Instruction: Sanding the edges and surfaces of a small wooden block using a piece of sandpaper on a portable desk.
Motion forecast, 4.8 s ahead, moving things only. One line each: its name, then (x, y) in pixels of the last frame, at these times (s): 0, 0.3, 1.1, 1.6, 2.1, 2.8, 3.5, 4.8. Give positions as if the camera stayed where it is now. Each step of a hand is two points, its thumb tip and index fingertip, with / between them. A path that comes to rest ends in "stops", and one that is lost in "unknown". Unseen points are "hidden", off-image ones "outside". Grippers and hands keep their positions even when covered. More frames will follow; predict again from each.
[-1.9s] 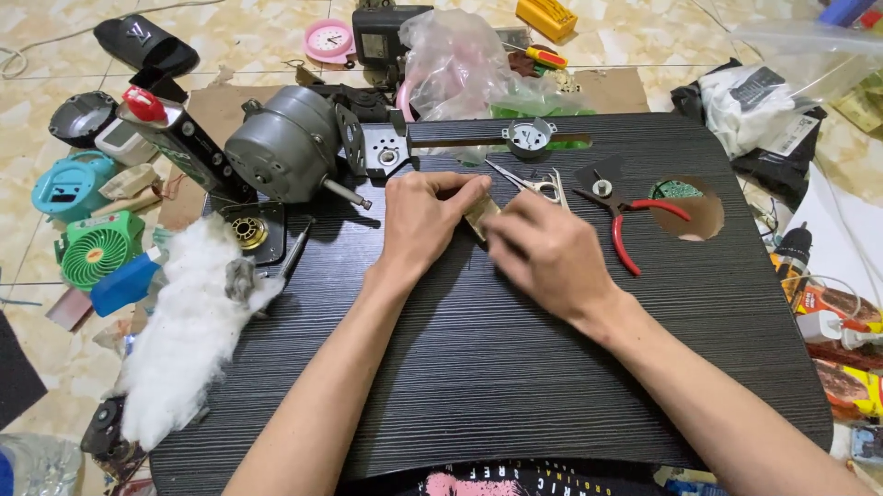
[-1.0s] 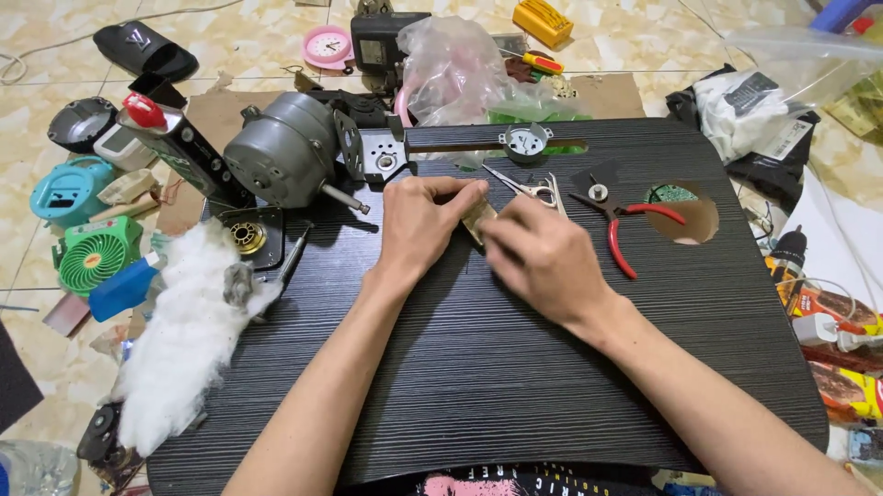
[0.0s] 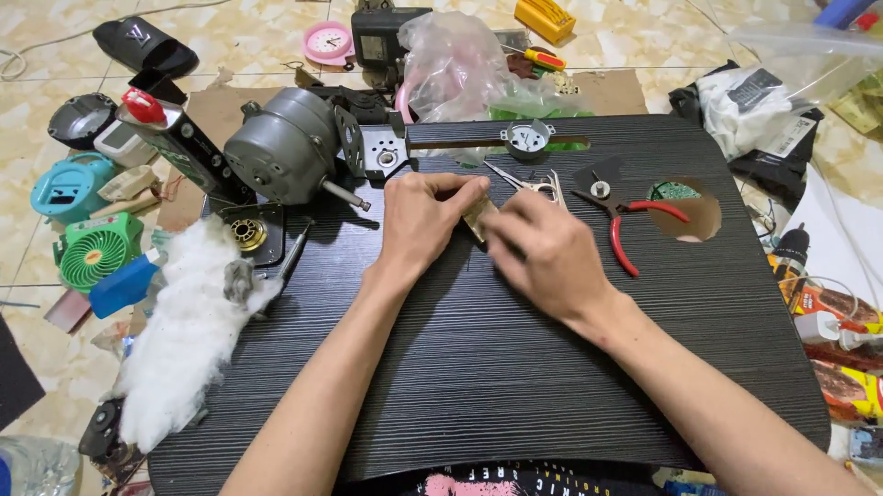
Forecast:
left hand: (484, 183)/(482, 178) (484, 183)/(482, 179) (483, 183)/(482, 177) (484, 183)/(482, 179) (484, 183)/(483, 177) (466, 181)/(479, 179) (471, 187)/(480, 182) (475, 186)/(481, 183)
right hand: (491, 234)/(487, 224) (486, 239)/(479, 234) (483, 239)/(480, 234) (484, 239)/(479, 234) (484, 238)/(475, 235) (493, 229)/(489, 222) (504, 212)/(497, 208) (500, 211)/(495, 208)

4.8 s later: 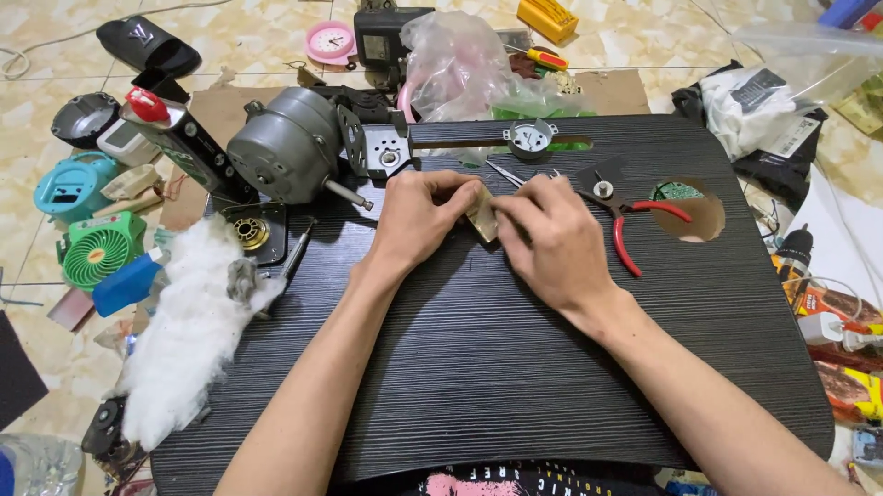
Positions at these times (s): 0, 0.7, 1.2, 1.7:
right hand: (502, 211)/(496, 208) (493, 218)/(488, 213) (484, 236)/(475, 229) (485, 235)/(479, 233)

